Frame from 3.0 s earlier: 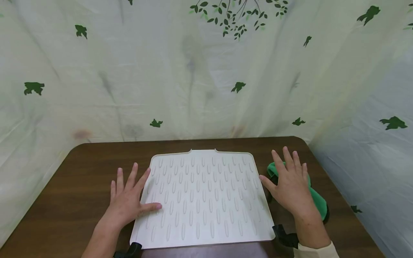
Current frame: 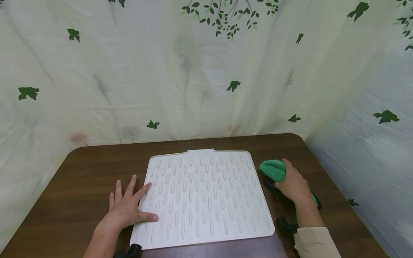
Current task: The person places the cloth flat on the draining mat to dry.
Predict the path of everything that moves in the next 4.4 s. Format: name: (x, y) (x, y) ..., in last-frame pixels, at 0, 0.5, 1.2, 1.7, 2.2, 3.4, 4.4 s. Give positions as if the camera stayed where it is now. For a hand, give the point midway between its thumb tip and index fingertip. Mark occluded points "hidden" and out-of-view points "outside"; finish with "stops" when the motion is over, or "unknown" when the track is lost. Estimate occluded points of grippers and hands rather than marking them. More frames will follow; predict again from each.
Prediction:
green cloth with black trim: (280, 174) (277, 168) (291, 151) (288, 149) (279, 149) (252, 154) (230, 161)
right hand: (274, 171) (276, 167) (291, 149) (288, 147) (280, 149) (256, 156) (235, 164)

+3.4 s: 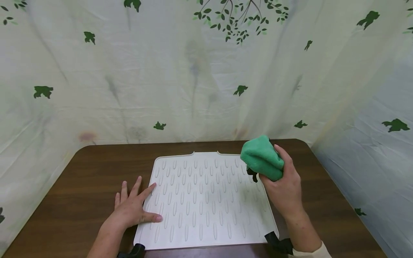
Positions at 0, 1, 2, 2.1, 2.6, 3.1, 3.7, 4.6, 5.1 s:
green cloth with black trim: (262, 158) (240, 164) (216, 177) (214, 178) (209, 185) (206, 190) (205, 199) (207, 203) (211, 204)
right hand: (262, 160) (241, 167) (218, 179) (216, 180) (210, 185) (207, 190) (203, 194) (197, 205) (212, 188)

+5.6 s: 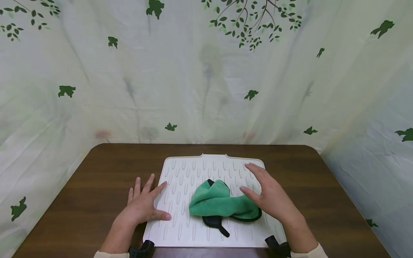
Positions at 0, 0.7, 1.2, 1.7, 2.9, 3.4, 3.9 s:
green cloth with black trim: (221, 205) (221, 205) (221, 205) (221, 204) (226, 193) (225, 195) (218, 193)
left hand: (163, 198) (174, 184) (188, 207) (187, 210) (183, 201) (181, 200) (174, 187)
right hand: (237, 177) (248, 170) (246, 190) (237, 196) (252, 173) stops

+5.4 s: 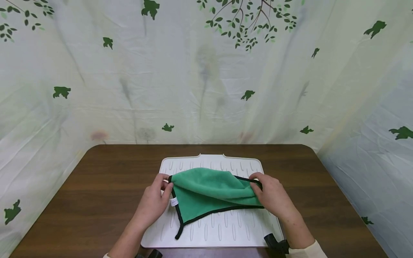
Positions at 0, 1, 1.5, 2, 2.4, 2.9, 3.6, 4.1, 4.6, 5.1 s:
green cloth with black trim: (213, 192) (217, 196) (218, 200) (216, 206) (216, 205) (217, 205) (215, 202) (213, 195) stops
left hand: (167, 183) (169, 185) (173, 192) (170, 190) (174, 187) (177, 192) (173, 184) (170, 183) (171, 197) (170, 203)
right hand: (244, 183) (247, 176) (247, 181) (245, 192) (244, 188) (242, 189) (243, 183) (244, 186) (246, 197) (246, 205)

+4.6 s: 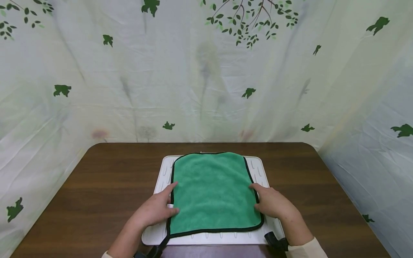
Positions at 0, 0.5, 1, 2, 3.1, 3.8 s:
left hand: (172, 195) (171, 200) (170, 206) (177, 160) (181, 181) (188, 182)
right hand: (247, 195) (247, 203) (248, 204) (235, 161) (237, 192) (229, 188)

